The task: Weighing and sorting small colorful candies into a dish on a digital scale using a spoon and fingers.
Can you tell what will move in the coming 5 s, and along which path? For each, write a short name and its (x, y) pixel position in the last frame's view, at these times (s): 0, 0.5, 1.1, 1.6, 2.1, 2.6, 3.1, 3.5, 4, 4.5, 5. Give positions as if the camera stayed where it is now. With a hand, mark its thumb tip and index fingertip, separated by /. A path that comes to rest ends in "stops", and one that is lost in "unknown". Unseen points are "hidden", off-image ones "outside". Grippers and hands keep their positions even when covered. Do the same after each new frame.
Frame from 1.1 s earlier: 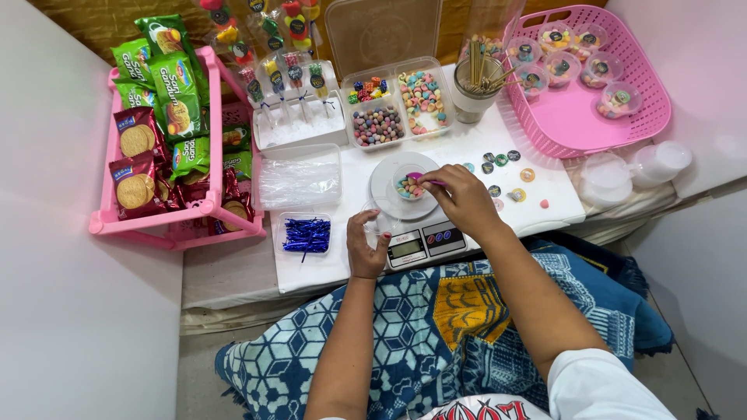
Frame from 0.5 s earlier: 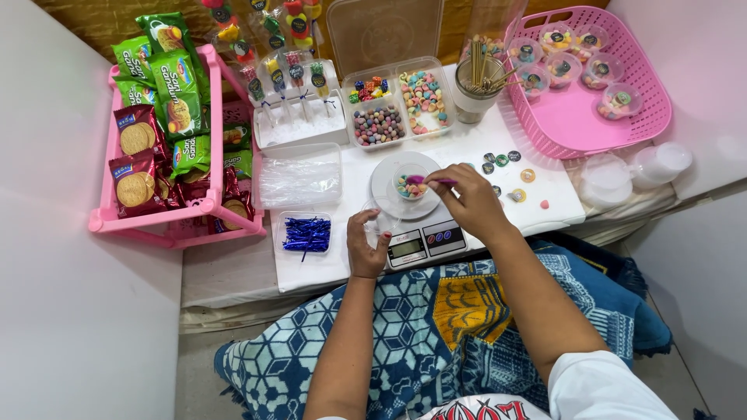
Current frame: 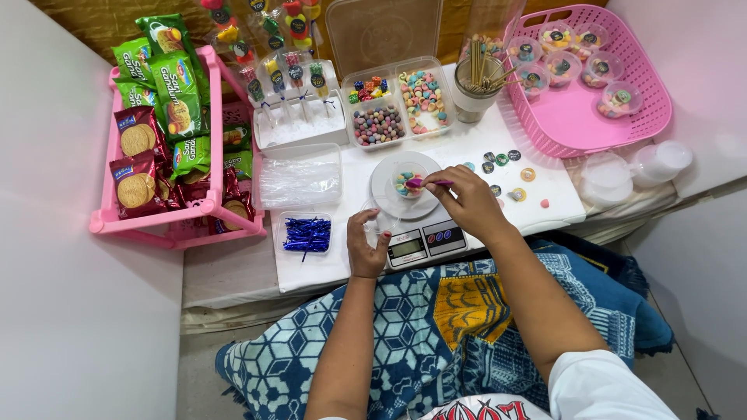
purple plastic spoon: (434, 182) (435, 182) (436, 177) (452, 122) (445, 119) (453, 125) (463, 157) (438, 187) (432, 185) (429, 191) (438, 186)
right hand: (428, 183)/(424, 183) (431, 183)/(428, 184) (433, 175)/(431, 175) (451, 121)/(450, 117) (453, 116)/(445, 113) (467, 125)/(460, 121) (475, 149)/(467, 151) (438, 185)/(433, 185) (434, 187)/(430, 187) (431, 193)/(426, 193) (438, 186)/(436, 186)

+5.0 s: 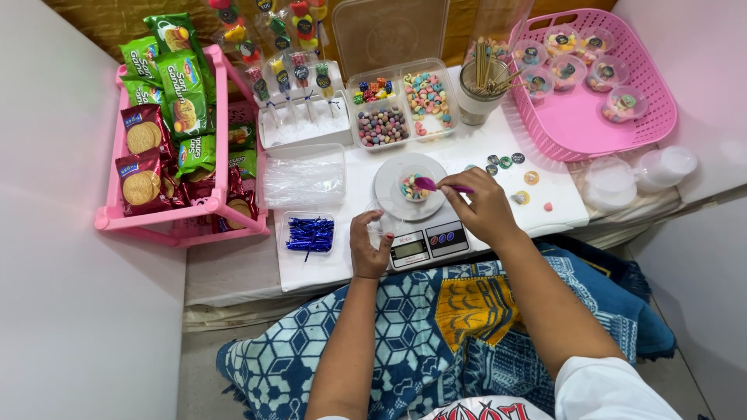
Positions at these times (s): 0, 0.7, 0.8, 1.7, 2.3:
purple plastic spoon: (444, 187) (441, 186) (440, 188) (448, 176) (427, 97)
right hand: (443, 187)/(441, 187) (441, 190)/(437, 189) (441, 191)/(439, 190) (448, 177)/(445, 177) (423, 107)/(418, 97)

